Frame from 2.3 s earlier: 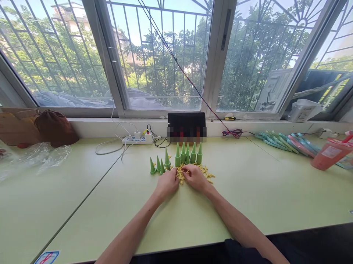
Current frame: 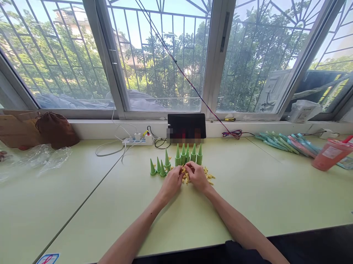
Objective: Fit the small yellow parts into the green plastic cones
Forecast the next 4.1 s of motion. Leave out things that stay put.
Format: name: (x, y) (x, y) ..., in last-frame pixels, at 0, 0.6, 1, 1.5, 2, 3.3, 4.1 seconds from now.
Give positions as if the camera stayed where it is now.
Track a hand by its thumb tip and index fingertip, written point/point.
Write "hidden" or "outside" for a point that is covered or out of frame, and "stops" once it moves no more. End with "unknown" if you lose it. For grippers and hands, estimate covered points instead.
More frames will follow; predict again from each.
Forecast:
green plastic cone: (188, 152) (188, 152) (188, 152) (188, 152) (188, 152) (185, 165) (185, 167)
small yellow part: (184, 168) (184, 169) (192, 161) hidden hidden hidden hidden
left hand: (183, 172)/(185, 174) (184, 173)/(184, 177) (184, 174)/(184, 175) (184, 175)/(184, 176) (184, 176)/(185, 177) (184, 173)/(183, 165) (186, 173)/(186, 168)
right hand: (186, 166)/(184, 170) (185, 168)/(184, 168) (192, 160)/(191, 162) (191, 161)/(191, 155) (188, 161)/(188, 155) (189, 159)/(187, 159) (190, 159)/(189, 160)

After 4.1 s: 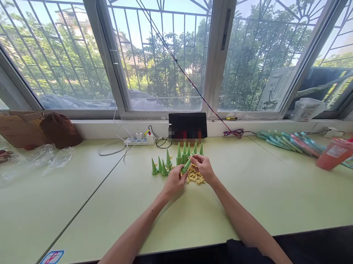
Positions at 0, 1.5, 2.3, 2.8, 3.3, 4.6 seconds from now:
right hand: (191, 158)/(191, 160) (188, 163)/(191, 163) (190, 160)/(190, 160) (190, 160)/(191, 161) (189, 161)/(191, 163) (187, 163)/(191, 168)

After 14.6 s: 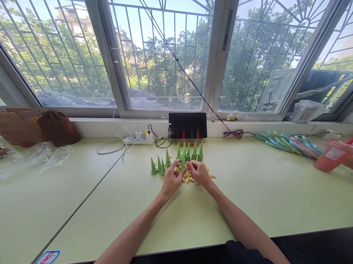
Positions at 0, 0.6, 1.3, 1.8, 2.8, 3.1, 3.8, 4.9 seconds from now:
left hand: (186, 168)/(183, 161) (186, 170)/(184, 164) (184, 166)/(182, 163) (185, 164)/(182, 174) (185, 167)/(185, 166) (177, 160)/(182, 174) (185, 164)/(184, 172) (185, 167)/(184, 163)

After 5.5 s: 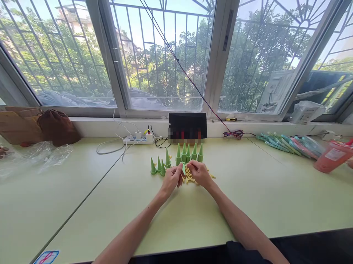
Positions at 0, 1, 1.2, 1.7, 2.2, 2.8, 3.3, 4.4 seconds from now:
green plastic cone: (183, 168) (182, 164) (184, 161) (181, 168) (183, 165) (182, 163) (180, 160) (181, 165)
left hand: (183, 164)/(183, 178) (188, 171)/(184, 175) (186, 167)/(183, 168) (181, 163)/(183, 175) (185, 167)/(182, 174) (188, 170)/(187, 165) (186, 167)/(186, 164) (181, 162)/(182, 173)

